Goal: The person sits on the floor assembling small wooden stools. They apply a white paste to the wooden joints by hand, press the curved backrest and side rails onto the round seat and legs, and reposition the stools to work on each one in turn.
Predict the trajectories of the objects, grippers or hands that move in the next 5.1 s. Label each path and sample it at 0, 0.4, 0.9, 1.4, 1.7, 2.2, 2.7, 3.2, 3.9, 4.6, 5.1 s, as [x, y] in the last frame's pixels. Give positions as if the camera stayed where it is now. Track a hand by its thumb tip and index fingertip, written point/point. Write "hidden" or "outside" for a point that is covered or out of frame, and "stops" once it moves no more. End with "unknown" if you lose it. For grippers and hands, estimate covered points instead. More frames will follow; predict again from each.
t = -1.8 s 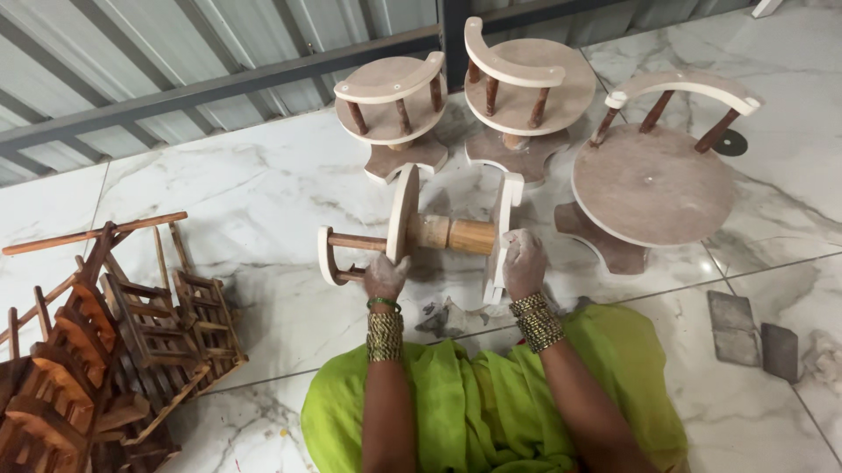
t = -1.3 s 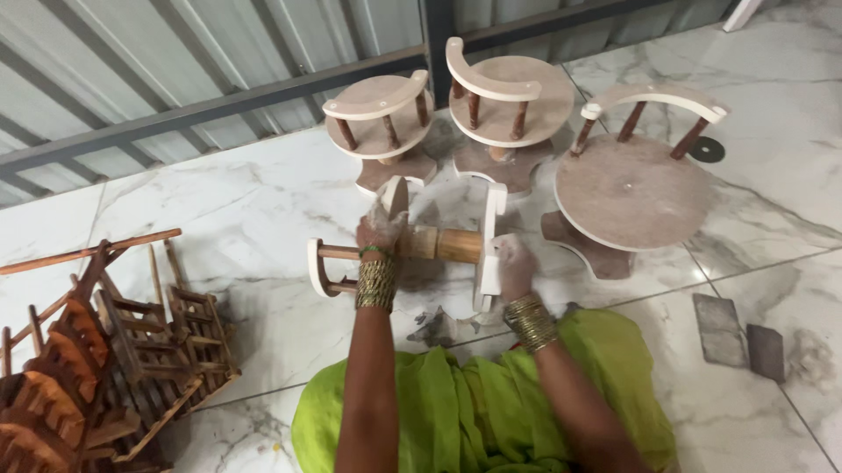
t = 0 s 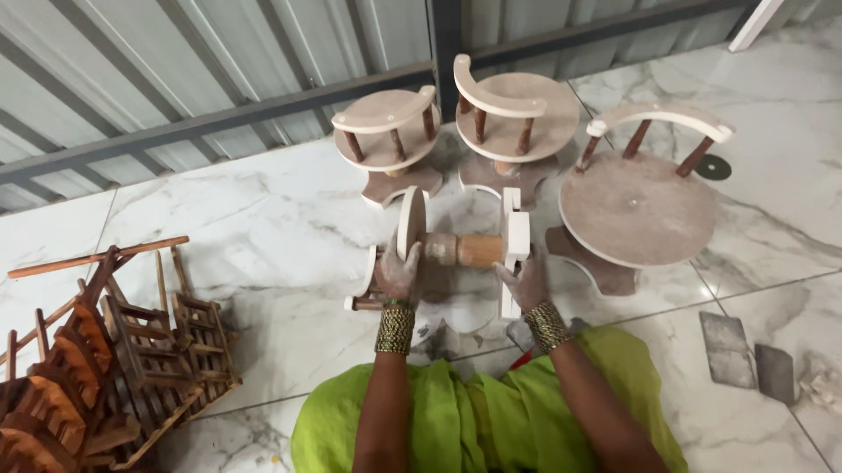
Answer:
small round wooden stool with curved backrest: [432, 250] [433, 260] [438, 260] [441, 261] [433, 265] [441, 264] [440, 262] [445, 250] stops
left hand: [421, 241]/[398, 224] [418, 254]/[397, 233] [418, 258]/[397, 239] [422, 255]/[406, 232] [485, 271]/[452, 230] [527, 312]/[497, 267] [524, 312]/[488, 266] [517, 306]/[486, 259] [515, 307]/[486, 258] [516, 302]/[491, 255] [515, 301]/[491, 250]
right hand: [492, 261]/[511, 239] [550, 236]/[550, 220] [503, 232]/[513, 229] [525, 273]/[524, 271] [534, 268]/[535, 257] [541, 264]/[549, 254] [519, 252]/[523, 250] [519, 270]/[524, 269] [556, 242]/[554, 242] [513, 277]/[512, 271] [549, 249]/[555, 245]

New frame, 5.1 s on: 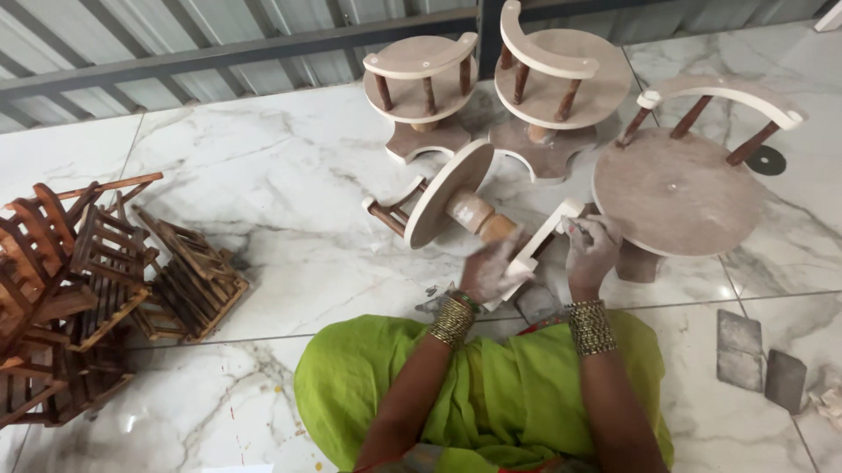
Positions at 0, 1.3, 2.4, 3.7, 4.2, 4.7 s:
small round wooden stool with curved backrest: [466, 210] [477, 207] [452, 224] [480, 186] [480, 187] [476, 192]
left hand: [528, 273]/[512, 218] [460, 190]/[449, 163] [431, 193]/[416, 182] [522, 266]/[524, 218] [442, 199]/[424, 172] [435, 160]/[426, 170]
right hand: [573, 224]/[579, 221] [465, 214]/[464, 212] [568, 189]/[564, 184] [584, 208]/[584, 197] [571, 216]/[571, 208] [546, 214]/[539, 223]

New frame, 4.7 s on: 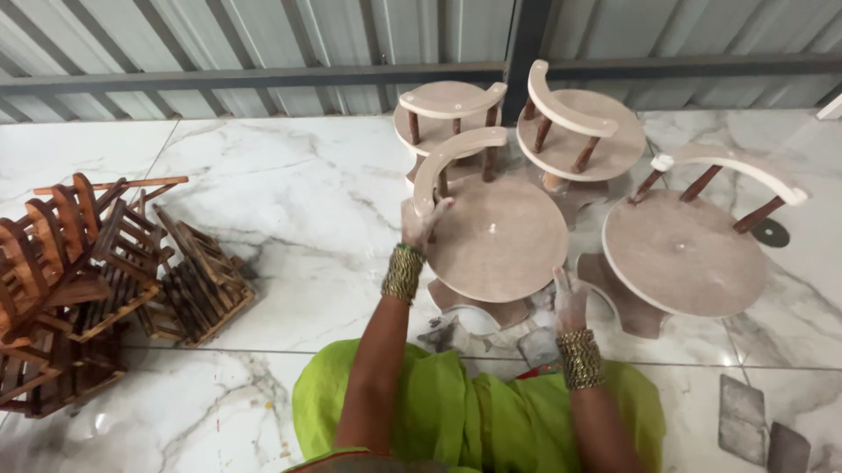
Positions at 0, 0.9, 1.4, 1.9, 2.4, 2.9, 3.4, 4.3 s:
small round wooden stool with curved backrest: [491, 233] [318, 219] stops
small round wooden stool with curved backrest: [683, 248] [683, 248] [685, 249] [685, 249] [654, 256] [521, 246] [494, 245] [499, 247]
left hand: [454, 198]/[444, 206] [283, 210]/[274, 210] [285, 211]/[228, 231] [273, 229]/[217, 267] [274, 228]/[228, 274] [328, 237]/[351, 241] [468, 250]/[433, 230] [468, 250]/[449, 249]
right hand: [556, 262]/[548, 270] [572, 264]/[568, 258] [639, 272]/[599, 282] [686, 277]/[682, 264] [674, 299]/[675, 284] [563, 278]/[565, 256] [561, 262]/[587, 251] [524, 217]/[527, 219]

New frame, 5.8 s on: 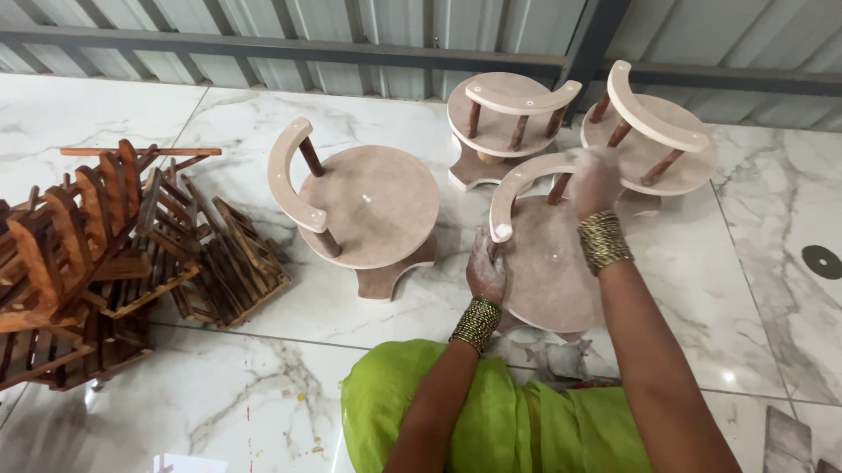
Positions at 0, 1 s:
right hand: [574, 151]/[568, 145] [507, 220]/[504, 203]

